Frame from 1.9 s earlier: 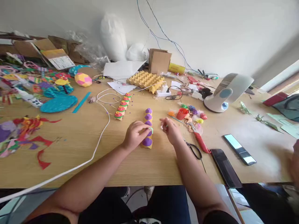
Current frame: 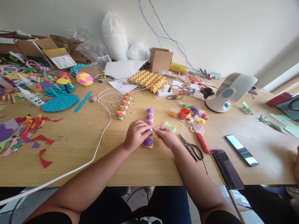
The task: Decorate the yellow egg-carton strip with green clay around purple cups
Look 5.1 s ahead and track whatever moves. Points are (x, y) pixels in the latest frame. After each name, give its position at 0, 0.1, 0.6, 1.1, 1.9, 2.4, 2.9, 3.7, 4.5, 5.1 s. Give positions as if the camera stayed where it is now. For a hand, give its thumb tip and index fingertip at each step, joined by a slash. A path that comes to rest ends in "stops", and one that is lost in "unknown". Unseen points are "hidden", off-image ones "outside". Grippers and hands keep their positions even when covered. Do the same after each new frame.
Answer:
left hand: (153, 131)/(154, 127) (152, 130)/(153, 128) (153, 131)/(153, 128) (151, 129)/(152, 128) (151, 129)/(152, 126) (151, 129)/(152, 128) (150, 129)/(151, 128) (149, 128)/(150, 130) (147, 125)/(148, 123) (148, 123)/(150, 122)
right hand: (154, 129)/(153, 131) (154, 128)/(154, 132) (154, 127)/(156, 133) (153, 128)/(154, 131) (154, 127)/(153, 131) (155, 127)/(154, 131) (154, 129)/(153, 129) (155, 126)/(155, 133) (154, 126)/(153, 128) (154, 122)/(153, 127)

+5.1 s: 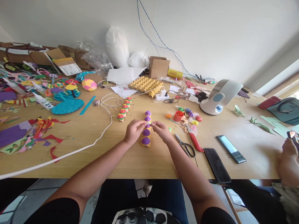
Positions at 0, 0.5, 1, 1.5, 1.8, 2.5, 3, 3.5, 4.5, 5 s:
thin strip of green clay: (149, 125) (148, 143) (147, 145) stops
left hand: (146, 124)/(148, 123) (144, 143)/(146, 141) (143, 145)/(143, 145) (142, 145)/(142, 145) (141, 145)/(141, 145) (141, 144)/(141, 145) (142, 145)/(139, 145) (141, 143)/(140, 144) (140, 140)/(139, 142) (138, 140)/(139, 143)
right hand: (151, 123)/(151, 128) (150, 142)/(150, 144) (149, 147)/(149, 147) (150, 147)/(150, 147) (150, 146)/(150, 147) (151, 146)/(150, 146) (151, 145)/(153, 146) (152, 144)/(152, 144) (153, 142)/(153, 143) (153, 144)/(150, 143)

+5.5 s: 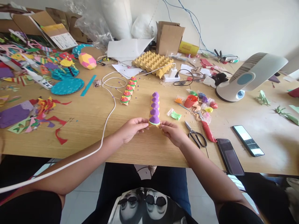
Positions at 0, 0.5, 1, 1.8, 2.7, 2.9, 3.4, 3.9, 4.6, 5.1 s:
yellow egg-carton strip with purple cups: (155, 110) (155, 100) stops
thin strip of green clay: (154, 124) (155, 109) (155, 111) stops
left hand: (149, 125)/(150, 122) (151, 110)/(155, 108) (152, 111)/(154, 112) (153, 112)/(152, 114) (149, 107)/(151, 111) (151, 109)/(152, 111) (150, 110)/(152, 111) (150, 110)/(151, 111) (153, 112)/(153, 114) (153, 112)/(153, 114)
right hand: (159, 126)/(159, 125) (159, 111)/(161, 111) (159, 113)/(159, 113) (158, 112)/(158, 116) (160, 110)/(161, 116) (160, 111)/(161, 115) (160, 110)/(161, 116) (160, 110)/(161, 116) (158, 112)/(157, 115) (157, 113)/(157, 116)

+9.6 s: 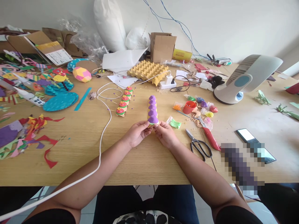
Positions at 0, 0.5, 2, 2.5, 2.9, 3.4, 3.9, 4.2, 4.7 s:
thin blue sculpting tool: (183, 114) (183, 114) (154, 133) (147, 159) (157, 142) (173, 114) (163, 121) stops
left hand: (149, 123)/(151, 124) (147, 120)/(148, 121) (146, 119)/(146, 121) (146, 118)/(147, 120) (145, 118)/(146, 120) (144, 118)/(147, 120) (148, 123)/(150, 121) stops
right hand: (155, 123)/(155, 126) (162, 118)/(157, 125) (169, 116)/(168, 115) (155, 152)/(152, 153) (150, 157)/(149, 157) (170, 116)/(171, 113) (164, 118)/(163, 120) (162, 120)/(161, 121) (159, 121)/(160, 120)

